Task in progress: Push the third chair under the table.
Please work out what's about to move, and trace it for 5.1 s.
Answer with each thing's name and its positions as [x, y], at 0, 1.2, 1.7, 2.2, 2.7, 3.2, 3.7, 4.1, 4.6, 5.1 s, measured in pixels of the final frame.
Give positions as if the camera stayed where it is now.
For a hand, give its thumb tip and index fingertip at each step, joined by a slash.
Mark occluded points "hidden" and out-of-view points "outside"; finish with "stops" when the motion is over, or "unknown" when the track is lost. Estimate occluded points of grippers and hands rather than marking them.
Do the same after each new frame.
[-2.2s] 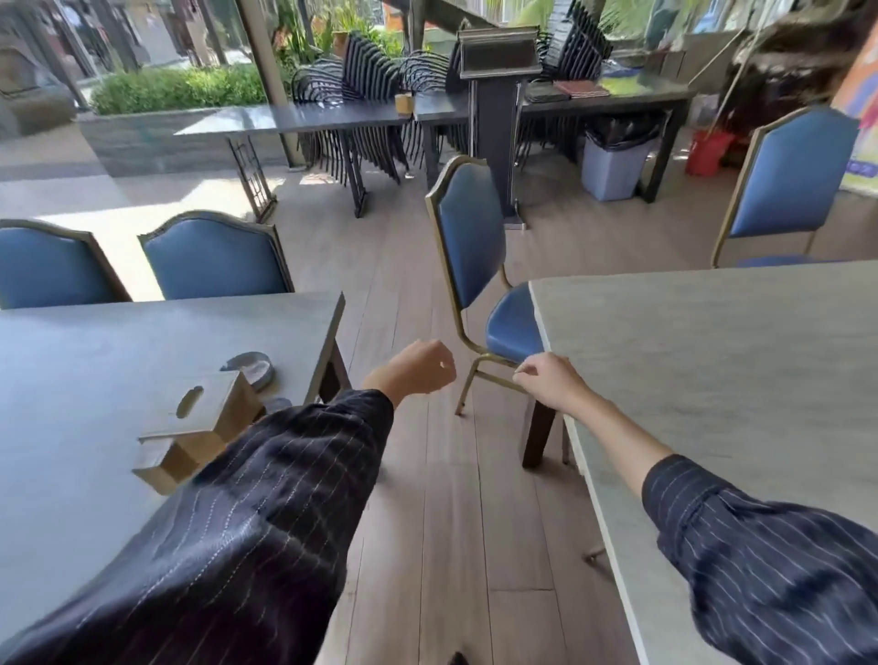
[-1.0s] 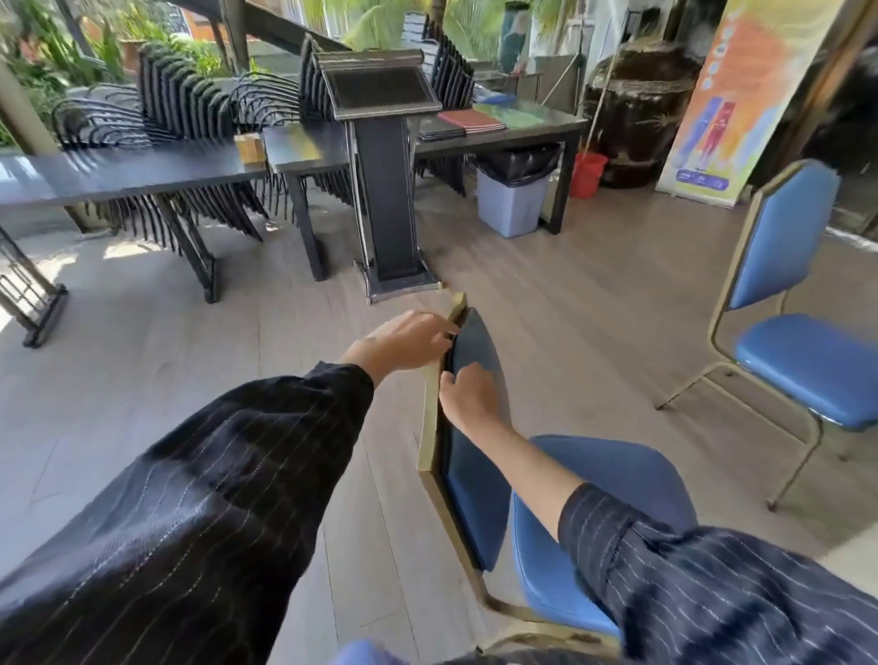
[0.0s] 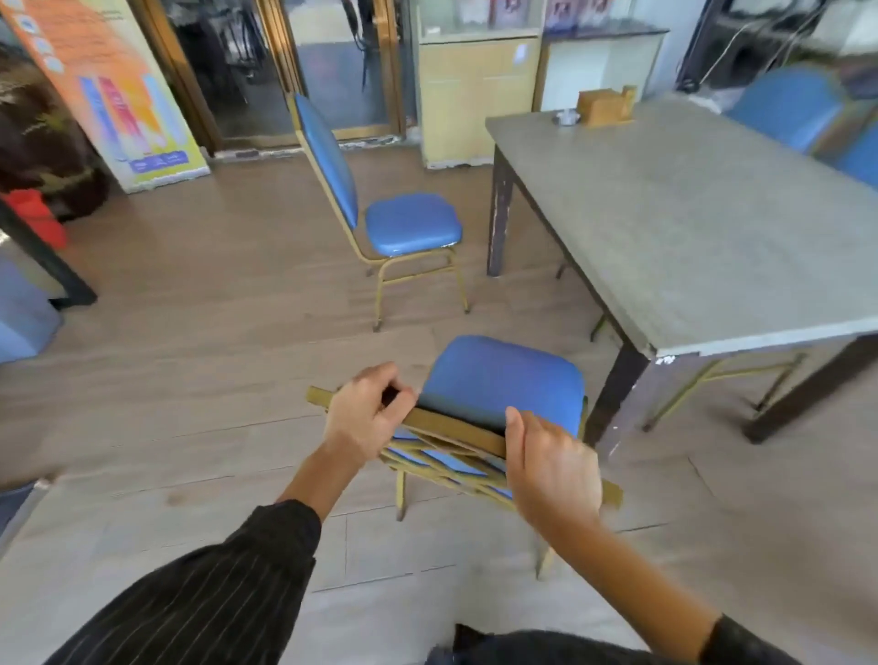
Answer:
blue padded chair with gold frame: [480, 418] [416, 356] [417, 315] [428, 299] [431, 271] [427, 252] [439, 240] [467, 235] [491, 227] [504, 217]
left hand: [411, 386]/[396, 398] [326, 299]/[339, 301] [334, 238]/[360, 252] [350, 229]/[357, 249] [367, 195]/[373, 216] [379, 180]/[382, 199] [389, 180]/[388, 196] [429, 177]/[425, 194] [479, 162]/[470, 171] [505, 153]/[498, 161]
right hand: [516, 412]/[524, 452] [351, 324]/[413, 339] [391, 271]/[414, 277] [407, 261]/[421, 286] [403, 234]/[412, 255] [390, 219]/[401, 238] [407, 221]/[419, 236] [460, 210]/[467, 231] [514, 197]/[515, 218] [535, 185]/[535, 205]

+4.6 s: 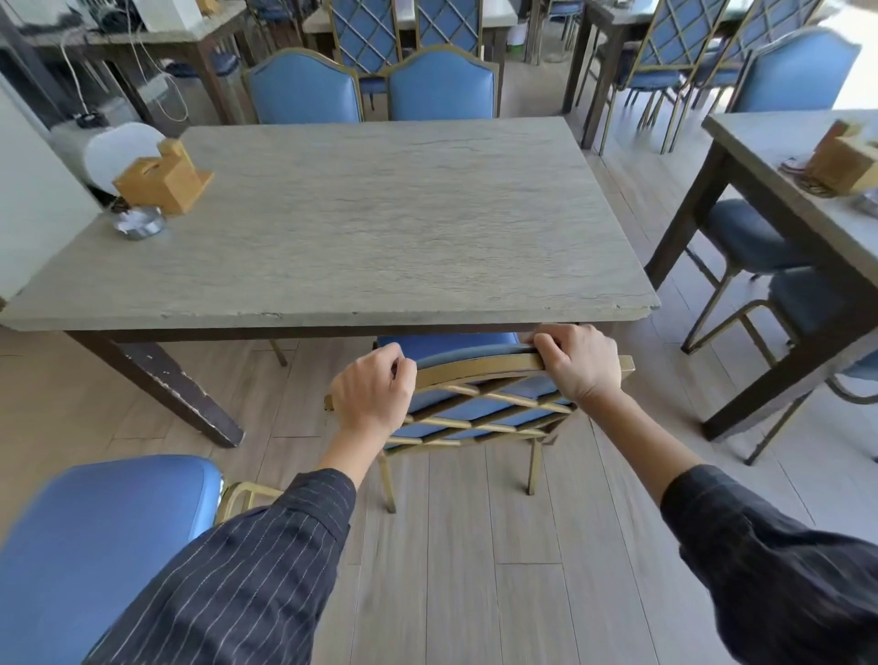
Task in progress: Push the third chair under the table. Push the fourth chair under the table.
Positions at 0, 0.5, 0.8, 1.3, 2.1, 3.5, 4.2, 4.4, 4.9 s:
blue padded chair with gold frame: [466, 395] [441, 368] [436, 378] [457, 362] [472, 363] [143, 516] stops
blue padded chair with gold frame: [89, 548] [89, 548] [89, 548] [89, 548] [89, 548] [54, 606] [16, 638] [4, 655] outside
left hand: [397, 357]/[393, 381] [375, 312]/[369, 331] [368, 321]/[368, 335] [393, 303]/[389, 321] [401, 303]/[403, 318] outside outside outside outside
right hand: [543, 335]/[542, 353] [509, 302]/[511, 320] [508, 322]/[512, 344] [525, 296]/[528, 314] [541, 291]/[540, 311] outside outside outside outside

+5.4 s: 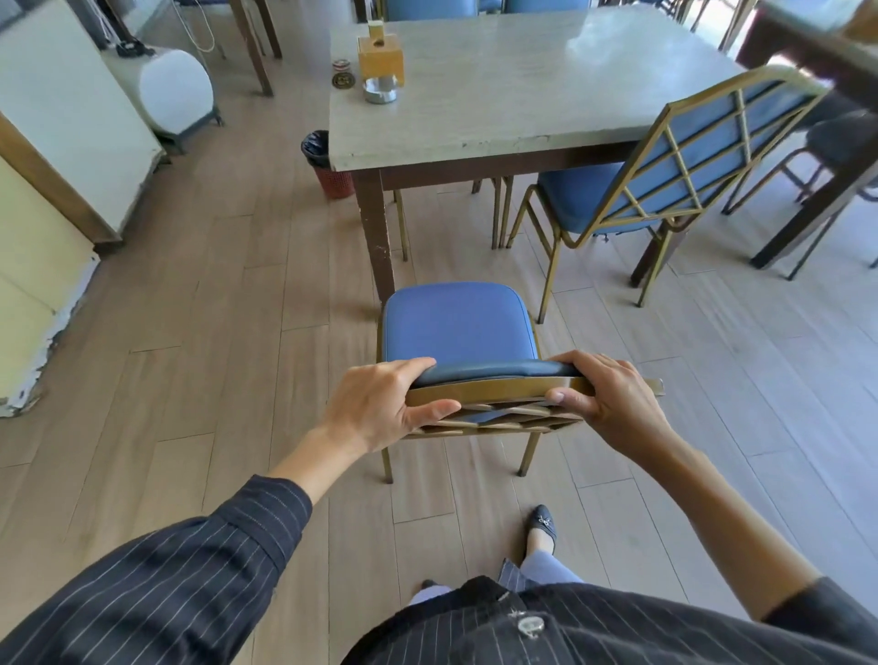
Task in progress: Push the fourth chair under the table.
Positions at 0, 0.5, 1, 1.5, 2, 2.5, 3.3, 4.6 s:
blue padded chair with gold frame: [464, 367] [463, 316] [477, 264] [500, 239] [531, 193] [540, 164] [506, 135] [506, 121]
left hand: [458, 397]/[435, 352] [437, 318]/[434, 303] [438, 214]/[441, 245] [456, 197]/[466, 213] [498, 154]/[496, 181] [526, 124]/[503, 144] [486, 90]/[467, 119] [461, 90]/[461, 114]
right hand: [549, 388]/[548, 366] [546, 299]/[537, 323] [553, 230]/[548, 253] [573, 198]/[558, 214] [585, 153]/[570, 171] [585, 116]/[570, 138] [553, 99]/[546, 123] [549, 88]/[543, 109]

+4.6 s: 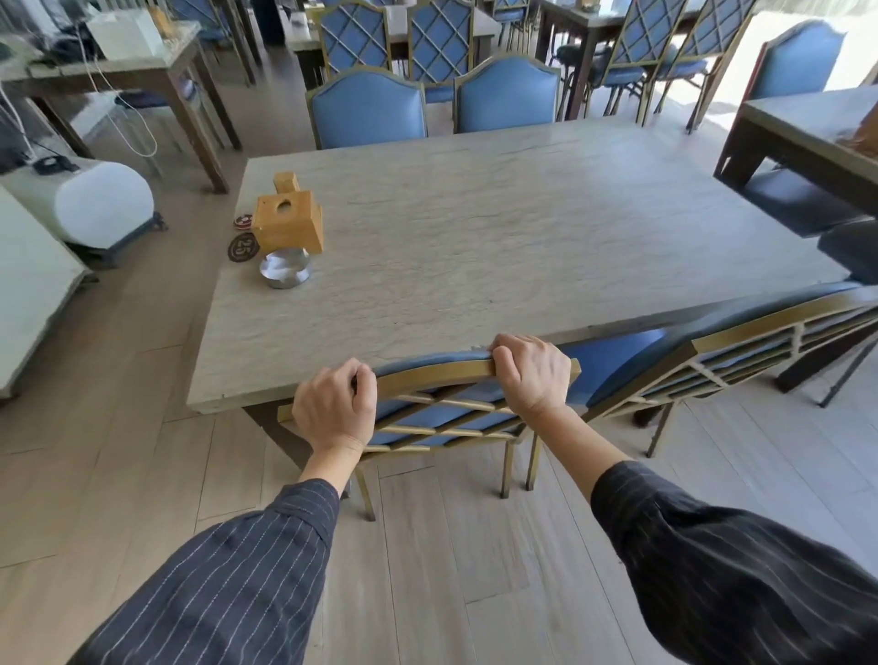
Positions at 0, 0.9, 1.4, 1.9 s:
blue padded chair with gold frame: [436, 404] [472, 425] [454, 419] [457, 431]
left hand: [356, 365]/[361, 395] [401, 395]/[406, 414] [375, 382]/[380, 403] [371, 383]/[375, 395]
right hand: [504, 346]/[500, 362] [546, 357]/[543, 378] [527, 349]/[520, 367] [526, 355]/[523, 367]

